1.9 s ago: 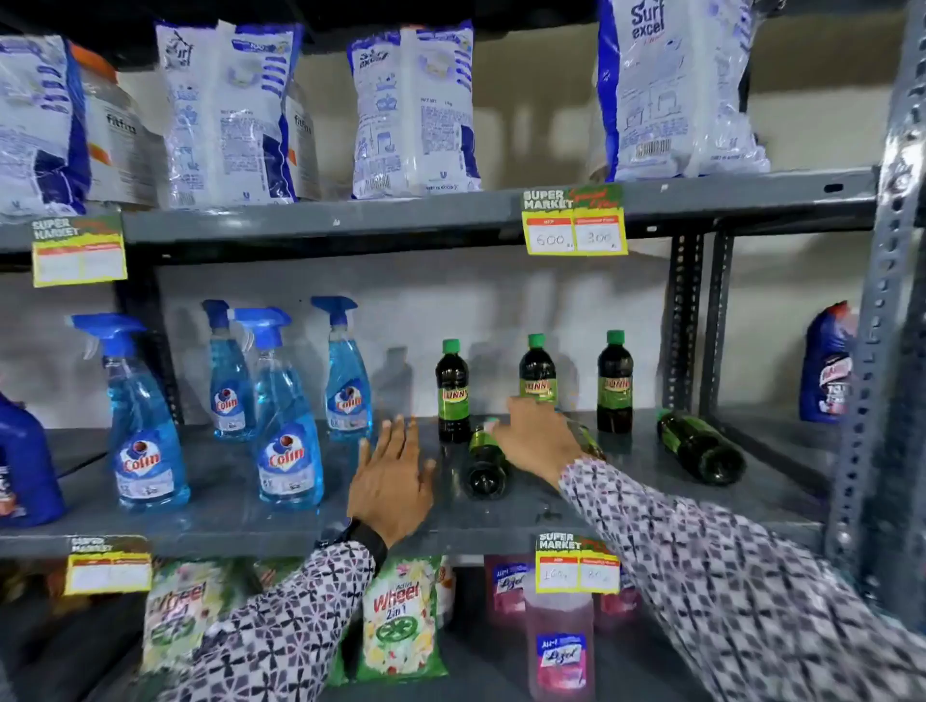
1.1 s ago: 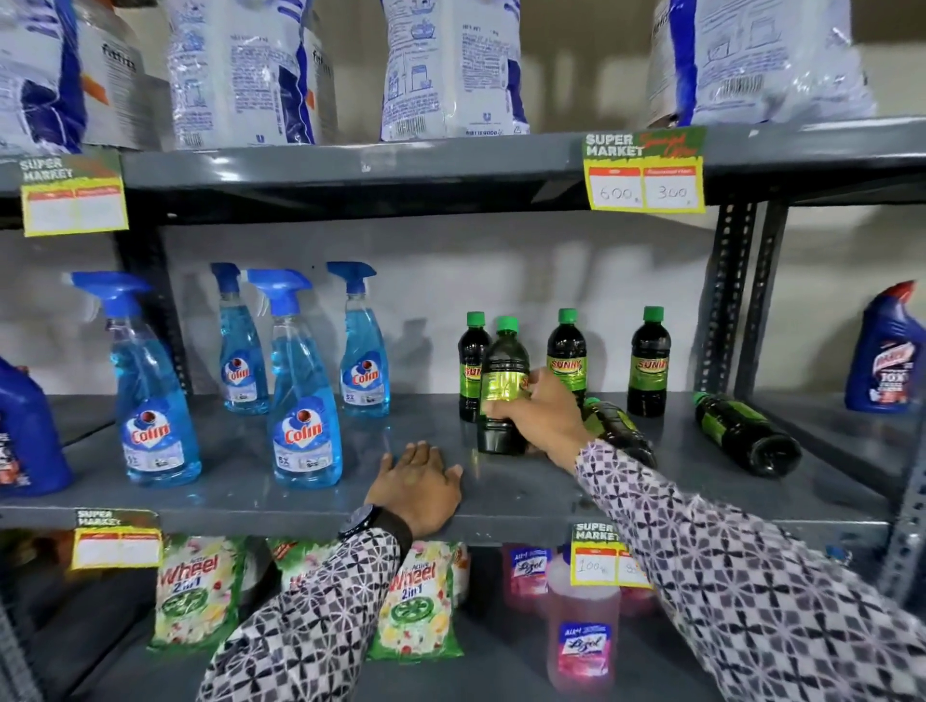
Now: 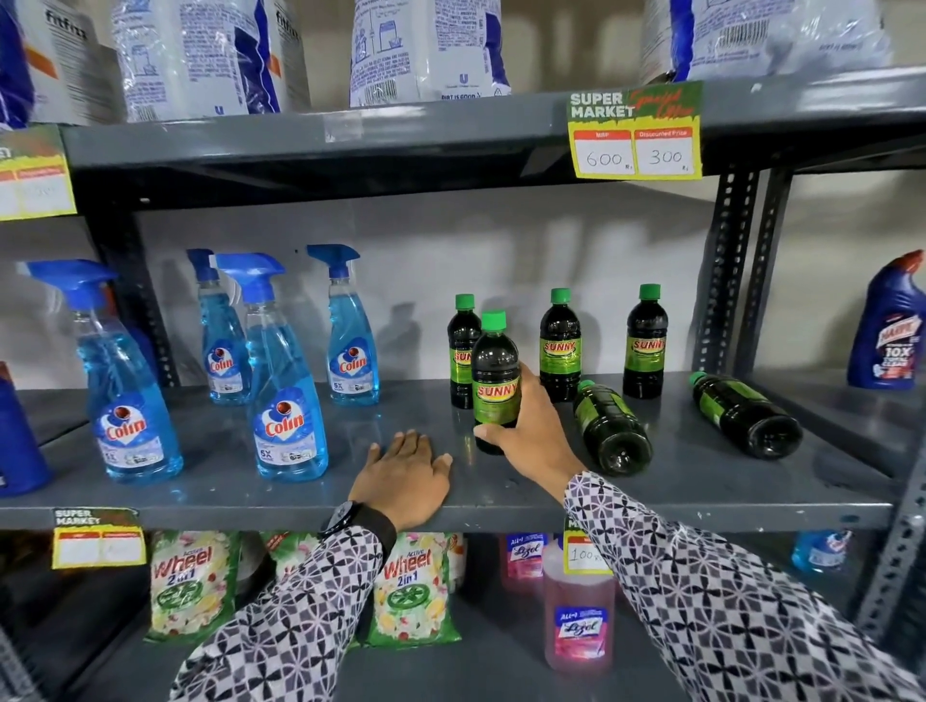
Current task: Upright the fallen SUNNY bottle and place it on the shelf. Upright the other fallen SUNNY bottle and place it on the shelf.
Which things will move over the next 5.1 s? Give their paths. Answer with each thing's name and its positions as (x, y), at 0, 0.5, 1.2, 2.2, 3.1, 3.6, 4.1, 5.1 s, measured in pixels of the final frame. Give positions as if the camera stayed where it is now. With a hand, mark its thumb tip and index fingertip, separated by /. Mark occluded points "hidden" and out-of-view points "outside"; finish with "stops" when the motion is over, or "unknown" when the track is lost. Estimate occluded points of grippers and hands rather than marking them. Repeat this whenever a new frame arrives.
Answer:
dark SUNNY bottle with green cap: (495, 388) (494, 388) (483, 418) stops
dark SUNNY bottle with green cap: (611, 427) (611, 427) (611, 427) (608, 430) (633, 378) (630, 377) (629, 378) (642, 411)
right hand: (474, 433)/(507, 363) (474, 436)/(505, 381) (469, 485)/(482, 427) (595, 413)/(623, 414) (600, 406)/(654, 382) (618, 414)/(631, 367) (597, 414)/(635, 373) (649, 477)/(643, 414)

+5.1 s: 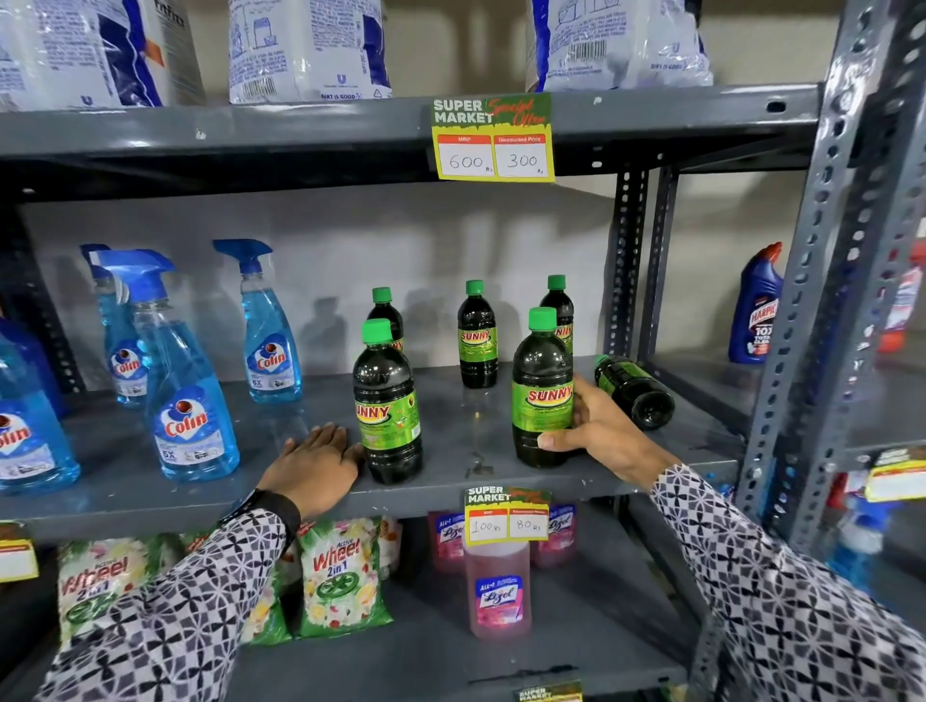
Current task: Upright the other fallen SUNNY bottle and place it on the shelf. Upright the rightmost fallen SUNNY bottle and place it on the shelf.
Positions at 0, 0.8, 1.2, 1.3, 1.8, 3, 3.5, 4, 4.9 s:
dark SUNNY bottle with green cap: (632, 392) (632, 392) (620, 391) (623, 383) (636, 350) (631, 350) (630, 350) (633, 353) (662, 385)
left hand: (356, 446)/(346, 424) (350, 456)/(348, 431) (351, 455)/(346, 428) (352, 453)/(347, 427) (352, 451)/(349, 426) (352, 451)/(348, 427) (351, 458)/(352, 431) (351, 455)/(351, 428) (357, 447)/(359, 439)
right hand: (544, 451)/(539, 395) (648, 365)/(663, 361) (599, 378)/(629, 387) (607, 371)/(636, 378) (617, 379)/(658, 356) (609, 382)/(651, 340) (605, 385)/(650, 348) (611, 396)/(648, 357) (637, 436)/(684, 378)

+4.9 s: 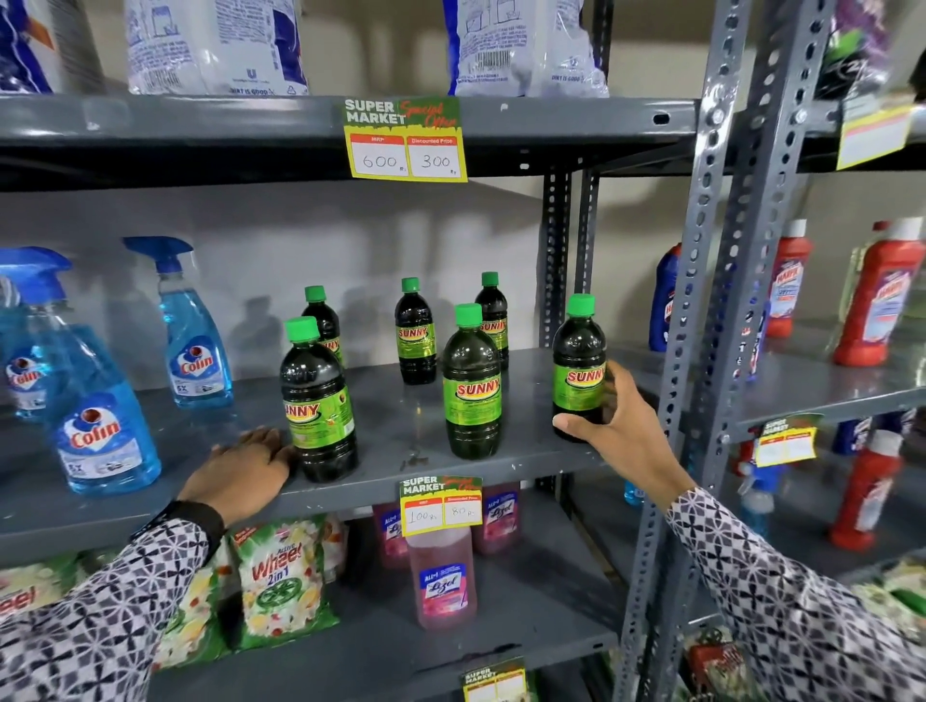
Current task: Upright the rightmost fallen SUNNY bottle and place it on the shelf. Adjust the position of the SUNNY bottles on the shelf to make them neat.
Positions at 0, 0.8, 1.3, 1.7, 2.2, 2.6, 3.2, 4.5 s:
dark SUNNY bottle with green cap: (317, 404) (323, 404) (293, 408) stops
dark SUNNY bottle with green cap: (472, 385) (472, 385) (472, 385) (472, 385) (472, 385) (451, 386) (426, 392) (426, 393)
dark SUNNY bottle with green cap: (579, 372) (577, 372) (577, 372) (577, 372) (577, 372) (577, 372) (577, 372) (541, 375)
left hand: (287, 449)/(292, 441) (297, 442)/(300, 404) (273, 467)/(264, 415) (277, 464)/(261, 412) (373, 439)/(380, 413) (441, 423)/(425, 374) (418, 445)/(400, 387) (537, 419)/(521, 374)
right hand: (558, 421)/(599, 365) (341, 456)/(358, 400) (301, 470)/(306, 418) (301, 466)/(304, 405) (489, 416)/(497, 380) (467, 433)/(475, 385) (445, 439)/(451, 389) (551, 416)/(564, 374)

